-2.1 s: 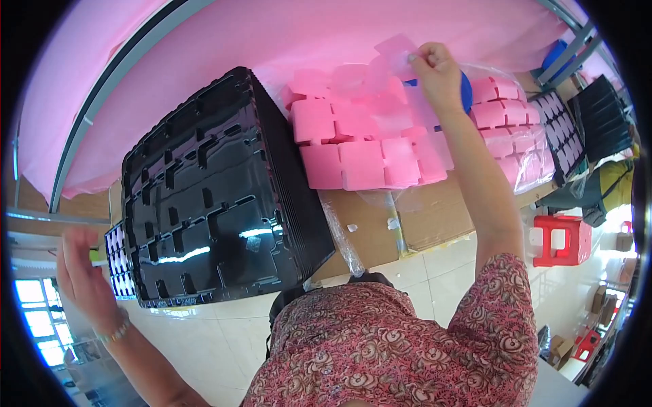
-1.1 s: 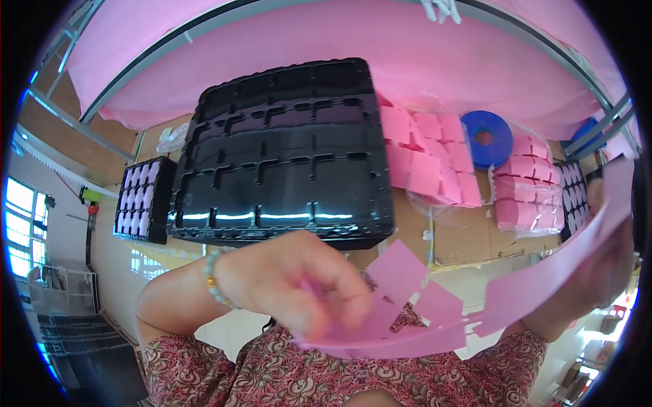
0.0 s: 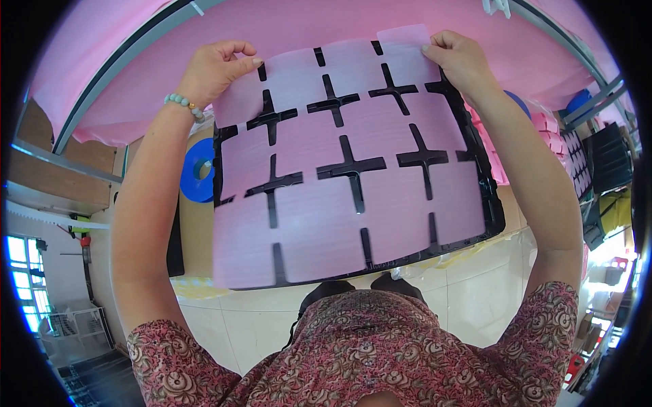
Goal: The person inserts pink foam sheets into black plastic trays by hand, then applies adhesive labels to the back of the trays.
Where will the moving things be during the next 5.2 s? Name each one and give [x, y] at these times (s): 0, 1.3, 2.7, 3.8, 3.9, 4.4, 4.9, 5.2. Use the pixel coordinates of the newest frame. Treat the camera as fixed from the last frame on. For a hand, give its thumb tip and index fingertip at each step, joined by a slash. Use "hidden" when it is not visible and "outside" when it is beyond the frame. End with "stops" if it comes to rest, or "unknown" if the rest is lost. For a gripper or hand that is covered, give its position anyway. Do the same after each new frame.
pink foam sheet with cross cutouts: [346, 151] [347, 148] [361, 144] [332, 159] [332, 158] [340, 153] [360, 163] [381, 135]
left hand: [258, 61]/[253, 55] [260, 61]/[252, 60] [263, 89]/[260, 78] [220, 220]/[218, 205] [227, 212]/[220, 196] [235, 199]/[229, 196] [194, 143]/[208, 118] [165, 132]/[185, 93]
right hand: [423, 48]/[427, 52] [423, 58]/[430, 57] [436, 61]/[419, 53] [477, 149]/[471, 133] [475, 149]/[470, 135] [476, 145]/[471, 137] [459, 220]/[455, 167] [442, 229]/[449, 150]

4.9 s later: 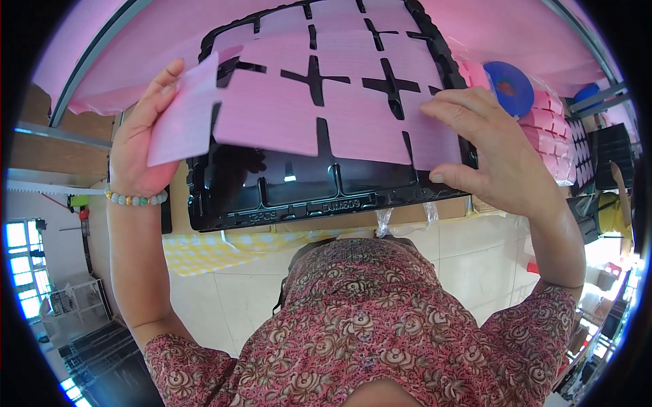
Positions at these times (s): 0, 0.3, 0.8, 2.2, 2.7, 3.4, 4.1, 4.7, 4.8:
pink foam sheet with cross cutouts: [326, 97] [345, 69] [330, 55] [337, 119] [334, 103] [325, 89] [331, 99] [333, 95] [333, 94]
left hand: [170, 87]/[186, 65] [142, 76]/[164, 43] [140, 106]/[148, 59] [217, 51]/[236, 31] [217, 36]/[232, 22] [210, 27]/[218, 1] [214, 41]/[232, 17] [220, 37]/[234, 23] [219, 33]/[231, 22]
right hand: [441, 169]/[435, 108] [420, 177]/[427, 90] [486, 76]/[471, 50] [404, 16]/[384, 6] [398, 4]/outside outside outside outside outside

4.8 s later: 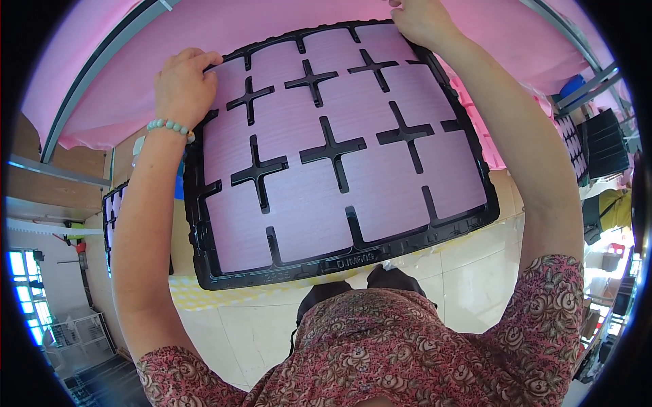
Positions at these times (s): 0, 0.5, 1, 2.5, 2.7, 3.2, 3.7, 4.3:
pink foam sheet with cross cutouts: [328, 130] [330, 136] [330, 136] [304, 139] [296, 130] [297, 124] [305, 124] [311, 142]
left hand: [205, 73]/[216, 59] [210, 165]/[201, 146] [213, 263]/[197, 234] [275, 270]/[235, 215] [254, 249]/[233, 210] [200, 245]/[202, 227] [195, 247]/[198, 228] [218, 263]/[231, 241]
right hand: [400, 9]/outside [445, 91]/[438, 78] [487, 140]/[465, 112] [481, 82]/[454, 54] [491, 76]/[467, 52] [470, 134]/[465, 117] [476, 139]/[472, 128] [484, 171]/[468, 157]

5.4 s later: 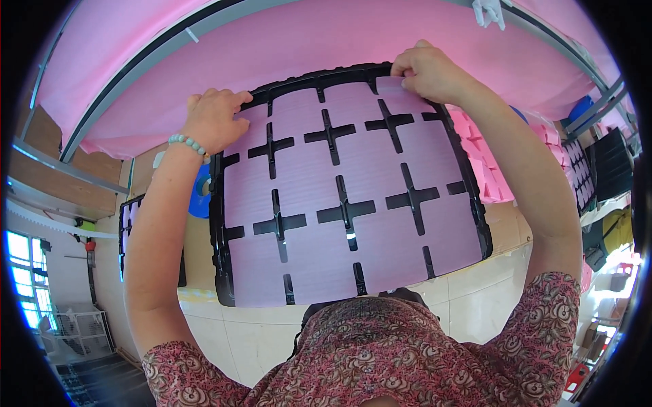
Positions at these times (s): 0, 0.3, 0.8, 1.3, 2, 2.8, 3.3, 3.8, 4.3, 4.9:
pink foam sheet with cross cutouts: [341, 178] [341, 177] [338, 181] [340, 179] [343, 180] [339, 163] [343, 166] outside [371, 294] [348, 179]
left hand: [240, 121]/[245, 100] [239, 118]/[241, 109] [220, 98]/[224, 95] [213, 103]/[220, 94] [208, 95]/[217, 80] [224, 96]/[229, 88] [219, 90]/[225, 65] [61, 313]/[37, 273] [179, 192]/[175, 146] [221, 109]/[227, 84]
right hand: [410, 84]/[398, 74] [413, 73]/[403, 65] [410, 83]/[395, 70] [402, 83]/[388, 77] [400, 86]/[385, 87] [408, 65]/[400, 50] [423, 65]/[412, 52] unknown

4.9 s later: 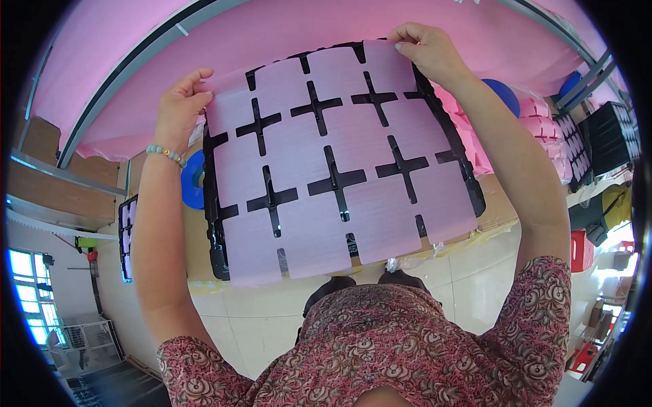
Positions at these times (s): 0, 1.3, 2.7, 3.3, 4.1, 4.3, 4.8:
pink foam sheet with cross cutouts: [331, 151] [320, 143] [325, 148] [325, 142] [332, 147] [333, 148] [328, 146]
left hand: [209, 96]/[213, 73] [214, 92]/[219, 75] [239, 146]/[235, 129] [256, 264]/[244, 240] [213, 236]/[213, 221] [219, 245]/[216, 231] [232, 255]/[220, 236]
right hand: [399, 46]/[390, 39] [376, 49]/[378, 45] [409, 69]/[392, 69] [445, 153]/[438, 142] [449, 143]/[434, 137] [450, 151]/[437, 149] [462, 158]/[446, 161]

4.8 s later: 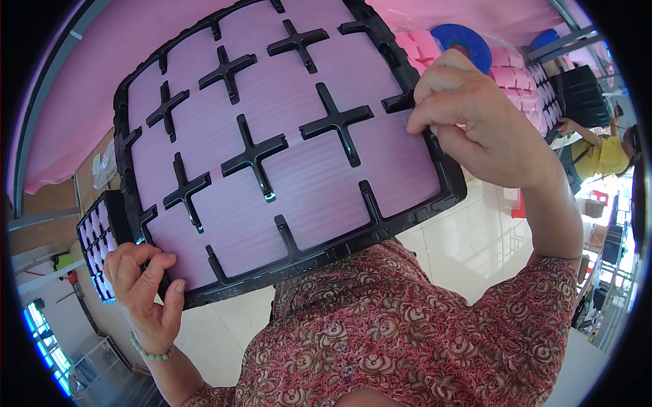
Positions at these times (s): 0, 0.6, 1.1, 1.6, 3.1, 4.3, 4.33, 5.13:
pink foam sheet with cross cutouts: [265, 127] [220, 148] [260, 118] [267, 121] [64, 244] [113, 251] [112, 251] [100, 255]
black plastic tray: [260, 151] [239, 157] [263, 133] [268, 133] [70, 253] [116, 256] [114, 256] [101, 255]
left hand: [184, 283]/[166, 265] [187, 283]/[167, 266] [163, 239]/[160, 209] [151, 111]/[158, 91] [53, 276]/[51, 250] [93, 254]/[97, 255] [92, 256]/[95, 256] [104, 279]/[103, 271]
right hand: [449, 128]/[428, 132] [375, 138]/[321, 142] [352, 0]/outside outside unknown

